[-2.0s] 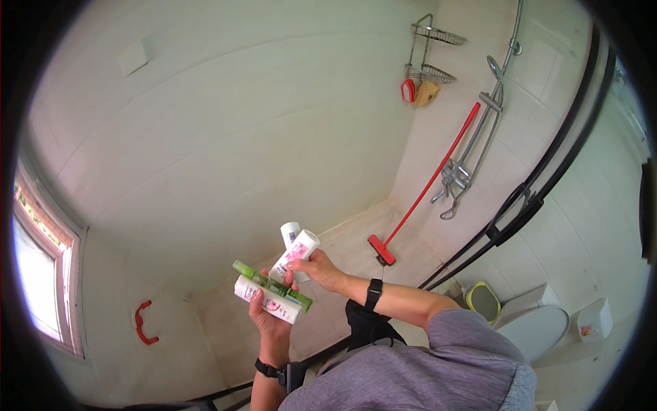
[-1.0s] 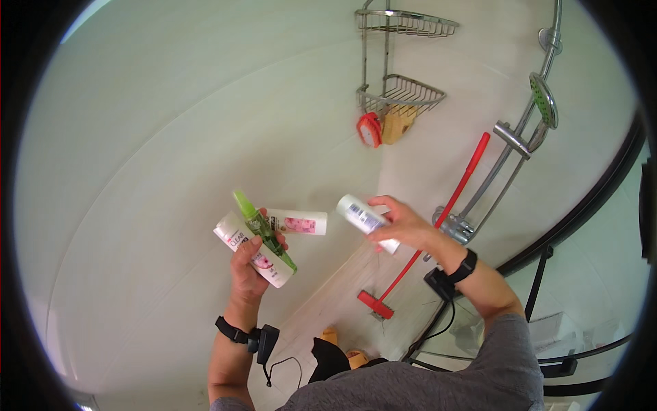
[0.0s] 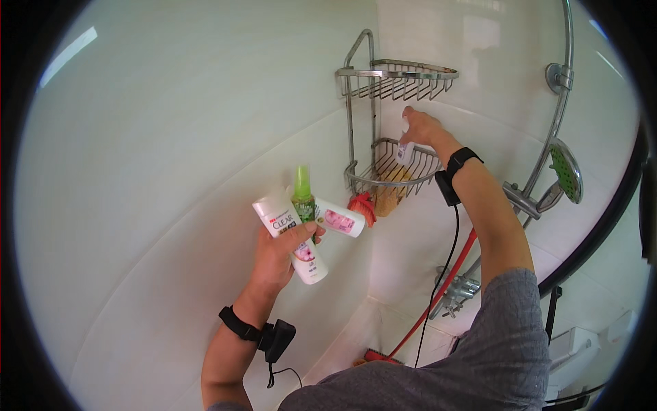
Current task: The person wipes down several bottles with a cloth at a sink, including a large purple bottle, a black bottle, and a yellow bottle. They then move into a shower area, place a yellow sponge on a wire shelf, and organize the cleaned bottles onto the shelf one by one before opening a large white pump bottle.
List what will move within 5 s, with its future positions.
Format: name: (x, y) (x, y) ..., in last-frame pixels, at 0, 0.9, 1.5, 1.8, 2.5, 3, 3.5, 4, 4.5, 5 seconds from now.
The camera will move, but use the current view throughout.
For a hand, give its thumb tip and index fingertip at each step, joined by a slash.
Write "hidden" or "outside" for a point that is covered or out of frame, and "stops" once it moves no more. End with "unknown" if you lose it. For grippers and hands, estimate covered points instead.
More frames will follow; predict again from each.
small white bottle with purple label: (406, 146) (380, 173) (380, 173) (380, 173) (396, 196) (389, 185) (368, 160) stops
small white bottle with pink flowers: (338, 218) (350, 244) (362, 179) (365, 175) (356, 175) stops
white Clear shampoo bottle: (292, 238) (314, 232) (320, 211) (319, 216) (319, 216) (311, 220) (305, 227) (309, 229) (319, 239) (340, 190)
slim green spray bottle: (305, 207) (342, 207) (329, 156) (324, 161) (324, 167) (316, 172) (309, 180) (311, 180) (340, 234) (420, 250)
left hand: (311, 228)/(309, 206) (335, 235)/(340, 221) (340, 211)/(331, 186) (333, 216)/(326, 187) (335, 216)/(326, 196) (326, 220)/(318, 203) (317, 229)/(309, 204) (323, 227)/(316, 204) (332, 229)/(332, 210) (348, 172)/(344, 169)
right hand: (404, 143)/(408, 118) (352, 229)/(347, 197) (361, 187)/(375, 169) (363, 182)/(379, 163) (409, 184)/(412, 174) (405, 184)/(401, 159) (370, 158)/(369, 128) (367, 174)/(377, 153) (327, 253)/(328, 237) (403, 261)/(408, 251)

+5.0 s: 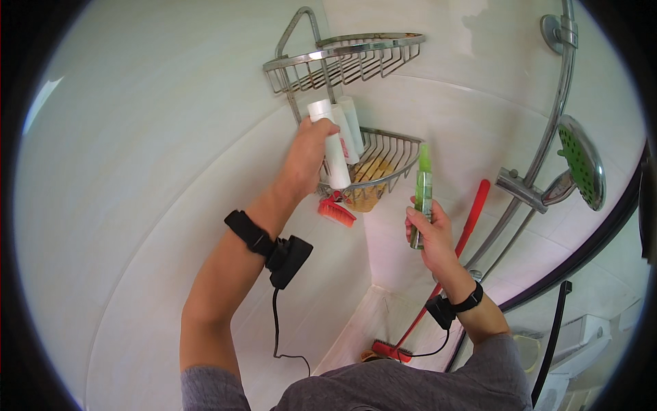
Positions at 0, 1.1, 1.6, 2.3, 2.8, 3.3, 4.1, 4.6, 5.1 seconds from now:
slim green spray bottle: (423, 197) (421, 222) (426, 226) (417, 149) (373, 119) (379, 123) (301, 231) (275, 241) (302, 235)
left hand: (337, 121)/(331, 124) (336, 146)/(312, 110) (348, 163)/(362, 137) (347, 187)/(361, 146) (286, 331)/(271, 298) (296, 343)/(271, 308) (288, 272)/(311, 253) (271, 272)/(310, 258) (291, 264)/(327, 266)
right hand: (409, 211)/(410, 203) (404, 243)/(408, 229) (407, 246)/(412, 239) (417, 150)/(408, 153) (367, 128)/(374, 125) (376, 122)/(382, 125) (316, 266)/(310, 241) (299, 287)/(292, 264) (313, 240)/(311, 232)

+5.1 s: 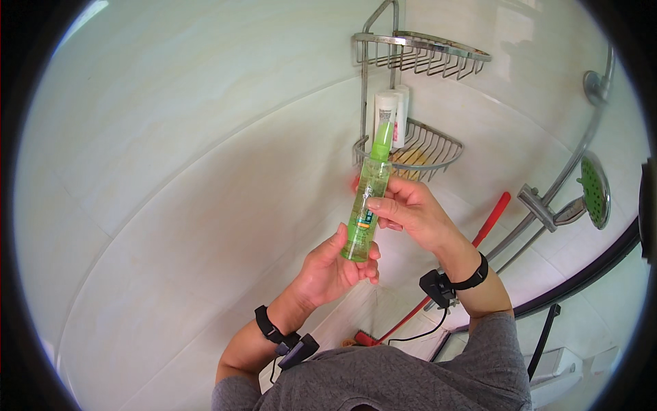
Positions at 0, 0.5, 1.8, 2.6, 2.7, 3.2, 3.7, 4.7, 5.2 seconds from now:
slim green spray bottle: (369, 193) (432, 120) (426, 107) stops
left hand: (337, 225)/(371, 233) (312, 261)/(317, 250) (290, 309)/(294, 311) (284, 380)/(276, 372) (288, 389)/(279, 381) outside outside unknown
right hand: (371, 203)/(365, 196) (433, 116)/(431, 119) (397, 236)/(392, 213) outside outside outside outside outside unknown

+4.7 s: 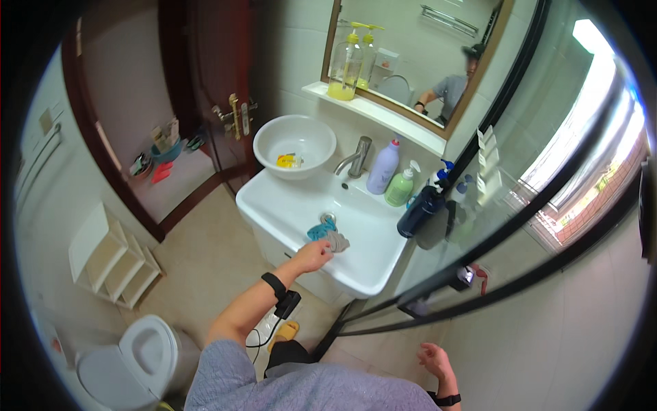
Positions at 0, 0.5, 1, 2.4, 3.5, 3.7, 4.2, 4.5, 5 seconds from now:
pale green pump bottle: (400, 187) (400, 187) hidden (399, 404) hidden hidden hidden hidden hidden
left hand: (332, 257)/(329, 247) (389, 193)/(393, 187) (411, 181)/(421, 170) outside outside outside outside outside outside
right hand: (418, 355)/(422, 347) (377, 367)/(386, 363) outside/(373, 410) (409, 405)/(427, 394) unknown

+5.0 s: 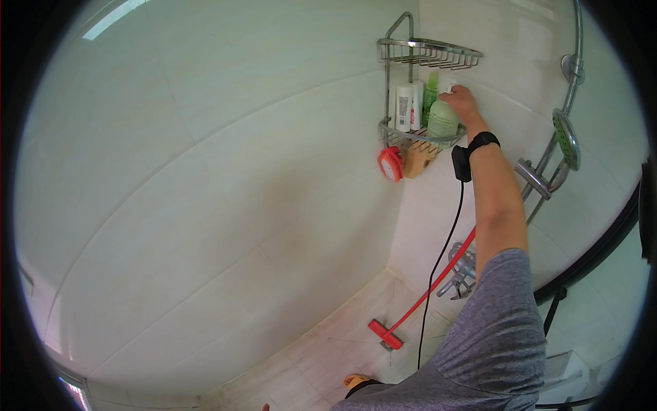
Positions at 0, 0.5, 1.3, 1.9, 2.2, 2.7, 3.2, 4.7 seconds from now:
left hand: outside/(264, 406) outside/(267, 407) outside unknown
right hand: (441, 96)/(444, 94) (442, 99)/(455, 89) (303, 395)/(309, 391) outside outside unknown

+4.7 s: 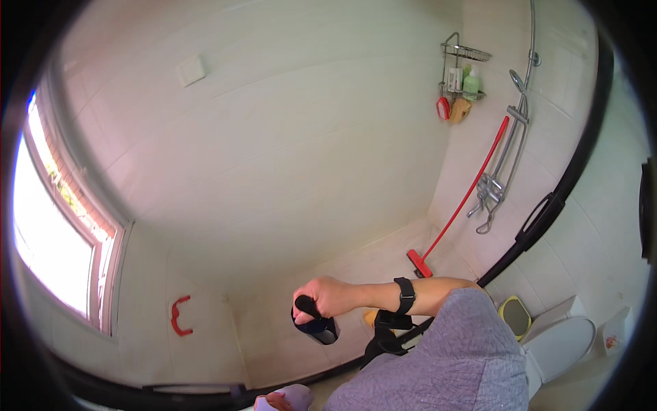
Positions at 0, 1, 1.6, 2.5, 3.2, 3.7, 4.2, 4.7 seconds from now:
large purple pump bottle: (291, 399) (348, 73) (434, 12) (458, 35) (458, 33) (459, 33) hidden hidden
large black pump bottle: (315, 324) (470, 50) (476, 18) (477, 39) (475, 37) (474, 37) hidden hidden
left hand: (292, 410)/(285, 404) (339, 65)/(331, 61) outside (465, 21)/(455, 14) (456, 48)/(447, 33) (368, 141)/(370, 139) (340, 278)/(325, 276) (361, 361)/(351, 374)
right hand: (300, 325)/(301, 319) (474, 2)/(477, 7) outside (476, 13)/(486, 12) (475, 46)/(488, 40) (410, 121)/(414, 123) (334, 188)/(332, 190) (305, 253)/(296, 259)

